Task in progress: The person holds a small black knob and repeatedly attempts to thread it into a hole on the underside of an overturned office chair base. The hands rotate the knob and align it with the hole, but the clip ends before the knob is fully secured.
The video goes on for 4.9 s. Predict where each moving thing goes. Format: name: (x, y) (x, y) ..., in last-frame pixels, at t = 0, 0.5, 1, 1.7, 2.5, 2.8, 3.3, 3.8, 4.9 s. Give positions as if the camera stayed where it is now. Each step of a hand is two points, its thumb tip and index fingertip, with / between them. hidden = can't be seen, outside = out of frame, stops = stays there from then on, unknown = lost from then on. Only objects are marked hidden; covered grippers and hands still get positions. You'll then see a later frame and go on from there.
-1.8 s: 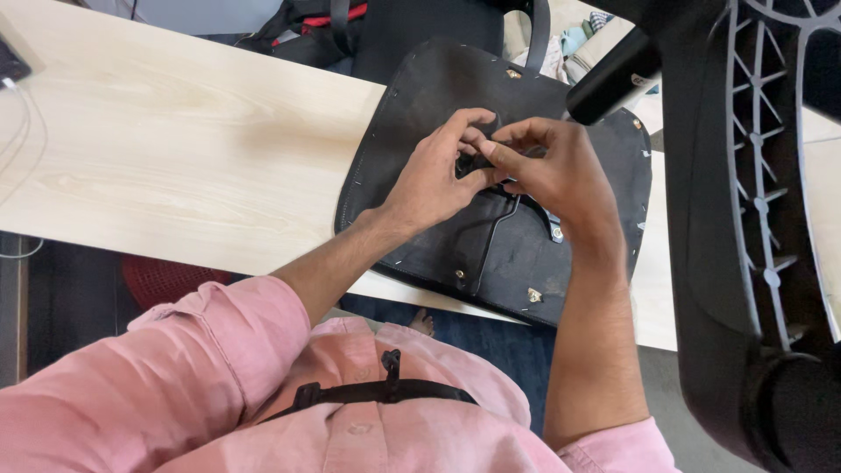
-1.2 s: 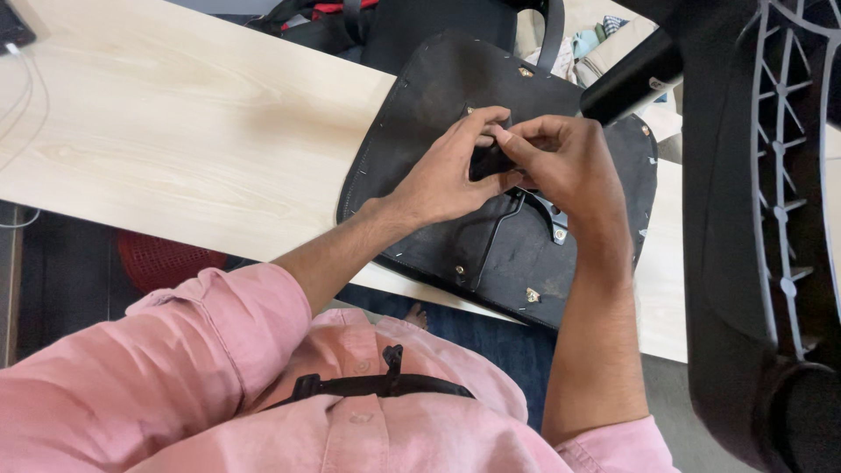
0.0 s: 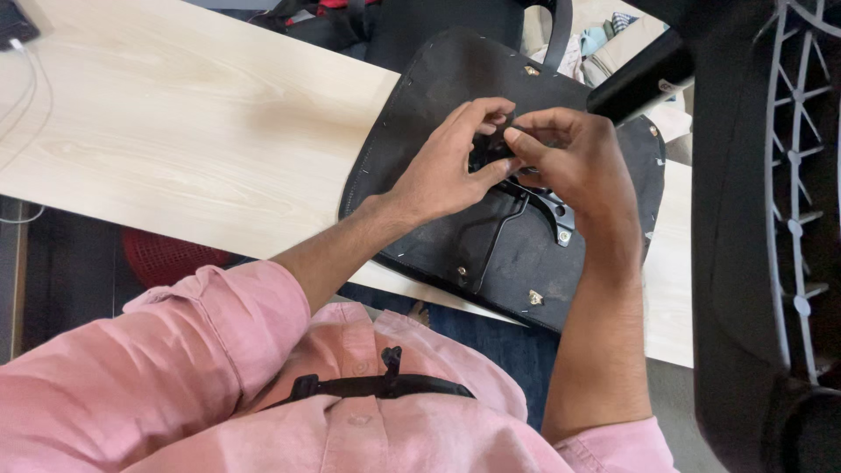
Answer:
small black knob: (497, 143) (495, 143) (500, 145) (508, 147) (470, 167) (458, 180) (456, 184) (433, 195) (436, 187)
left hand: (507, 167)/(508, 108) (510, 156)/(500, 105) (514, 164)/(514, 102) (511, 171)/(506, 109) (481, 192)/(470, 151) (479, 205)/(468, 152) (465, 209)/(457, 171) (433, 219)/(433, 190) (448, 208)/(451, 179)
right hand: (510, 131)/(517, 125) (507, 135)/(511, 127) (505, 137)/(507, 116) (495, 152)/(505, 133) (465, 183)/(474, 160) (458, 186)/(463, 166) (454, 182)/(460, 171) (434, 213)/(425, 184) (437, 188)/(430, 172)

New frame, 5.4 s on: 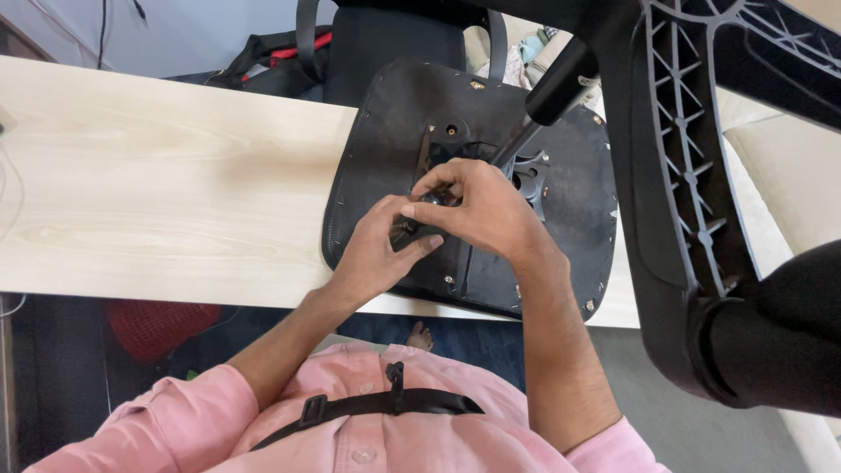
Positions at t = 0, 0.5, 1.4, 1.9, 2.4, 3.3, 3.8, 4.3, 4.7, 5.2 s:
left hand: (433, 242)/(424, 211) (429, 224)/(426, 195) (436, 235)/(428, 192) (438, 225)/(433, 189) (429, 229)/(425, 178) (437, 232)/(429, 183) (437, 231)/(432, 177) stops
right hand: (422, 216)/(431, 202) (408, 223)/(406, 191) (435, 214)/(439, 196) (420, 210)/(421, 179) (420, 213)/(411, 187) (429, 217)/(425, 197) (426, 215)/(414, 188) (428, 212)/(434, 200) (424, 211)/(430, 200) (416, 217)/(409, 196)

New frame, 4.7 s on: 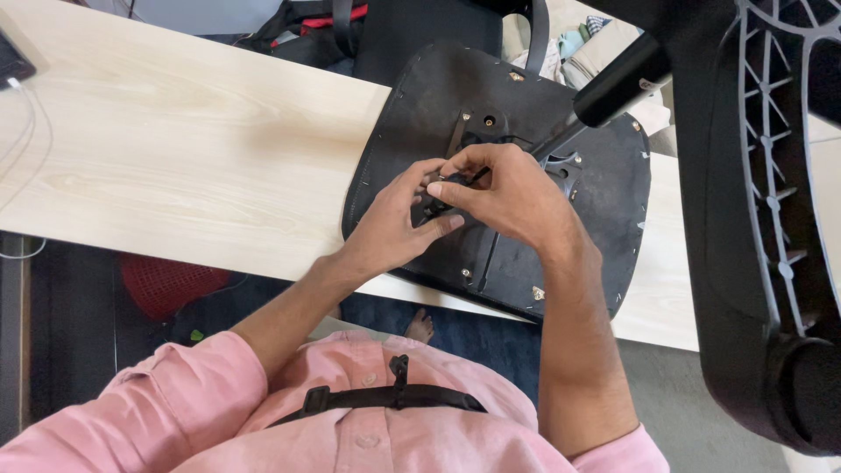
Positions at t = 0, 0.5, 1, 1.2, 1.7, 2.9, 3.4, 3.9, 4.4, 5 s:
left hand: (456, 220)/(447, 163) (458, 215)/(452, 159) (456, 221)/(451, 160) (460, 219)/(458, 165) (455, 217)/(456, 159) (457, 224)/(450, 167) (459, 220)/(449, 171) (454, 217)/(453, 174) (456, 226)/(455, 183) (455, 219)/(455, 192)
right hand: (447, 195)/(453, 184) (439, 200)/(433, 177) (448, 202)/(440, 181) (446, 202)/(448, 182) (440, 200)/(431, 175) (453, 204)/(450, 179) (449, 208)/(453, 187) (438, 206)/(441, 175) (452, 209)/(445, 181) (443, 206)/(450, 179)

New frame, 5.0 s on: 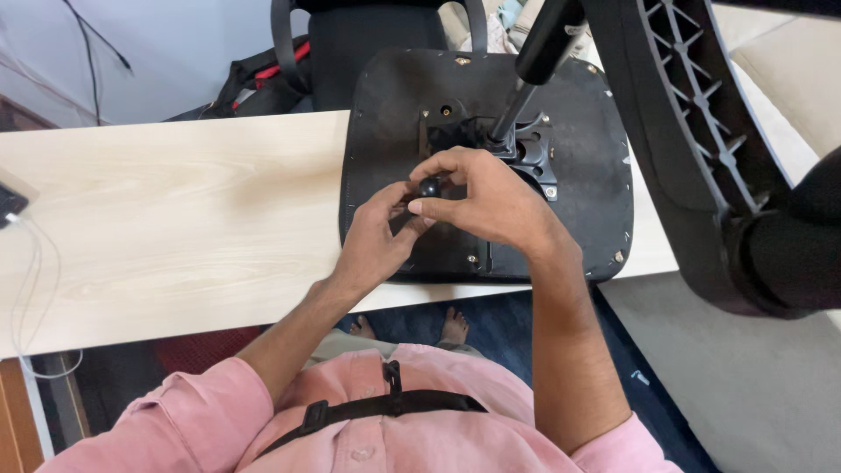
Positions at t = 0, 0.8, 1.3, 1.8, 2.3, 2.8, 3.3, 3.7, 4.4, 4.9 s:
left hand: (432, 217)/(426, 190) (436, 223)/(432, 186) (429, 208)/(424, 175) (430, 208)/(425, 176) (438, 212)/(429, 179) (440, 212)/(438, 181) (439, 209)/(436, 175) (442, 219)/(436, 189) stops
right hand: (412, 208)/(413, 181) (410, 202)/(413, 179) (412, 196)/(401, 169) (415, 194)/(405, 169) (423, 190)/(426, 169) (420, 198)/(427, 174) (426, 188)/(420, 162) (423, 189)/(422, 165) (438, 189)/(430, 170) (421, 191)/(432, 175)

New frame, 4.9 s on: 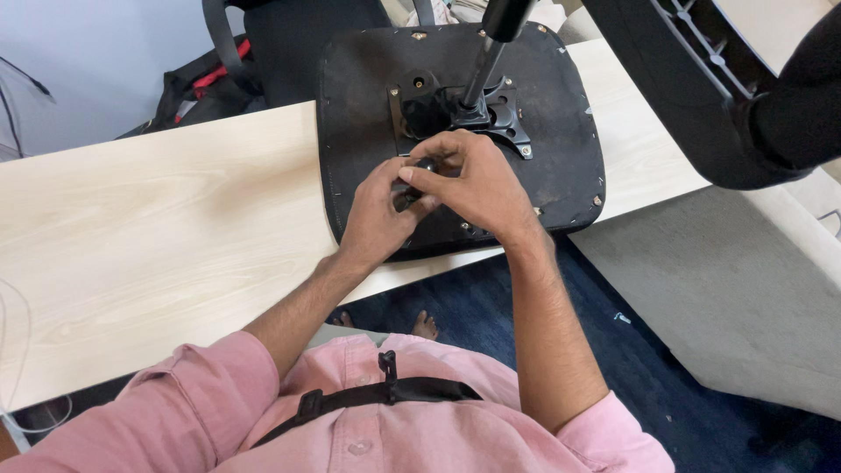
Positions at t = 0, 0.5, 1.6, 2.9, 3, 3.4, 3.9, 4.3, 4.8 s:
small black knob: (422, 172) (426, 164) (424, 172) (405, 179) (407, 176) (408, 172) (416, 164) stops
left hand: (436, 200)/(424, 168) (427, 192)/(425, 161) (431, 194)/(428, 161) (422, 199)/(407, 152) (422, 196)/(407, 155) (423, 194)/(405, 140) (420, 184)/(410, 129) (415, 180)/(408, 127) (431, 196)/(406, 133)
right hand: (410, 176)/(418, 158) (410, 176)/(409, 145) (420, 168)/(416, 145) (402, 170)/(398, 156) (404, 168)/(408, 157) (406, 168)/(408, 153) (408, 168)/(403, 146) (413, 164)/(408, 137) (407, 167)/(402, 142)

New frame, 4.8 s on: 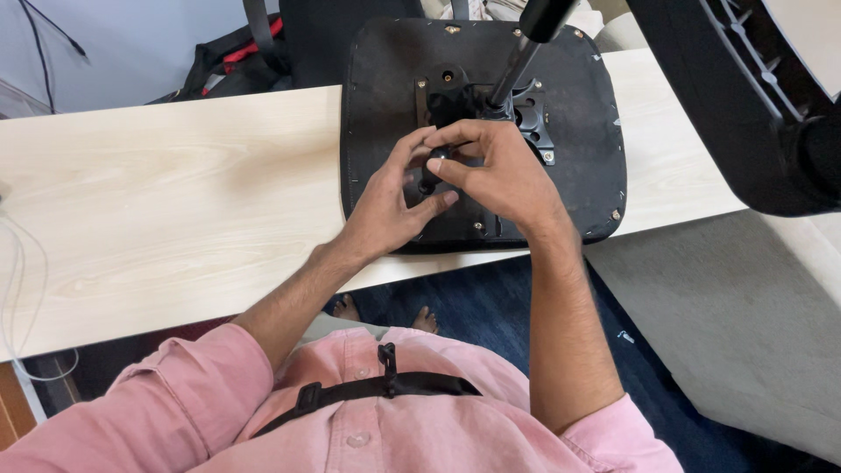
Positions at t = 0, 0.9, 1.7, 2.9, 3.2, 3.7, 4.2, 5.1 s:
left hand: (450, 199)/(430, 132) (449, 190)/(437, 140) (442, 188)/(437, 131) (439, 188)/(430, 126) (443, 188)/(431, 129) (449, 194)/(430, 127) (447, 195)/(420, 131) (435, 187)/(428, 125)

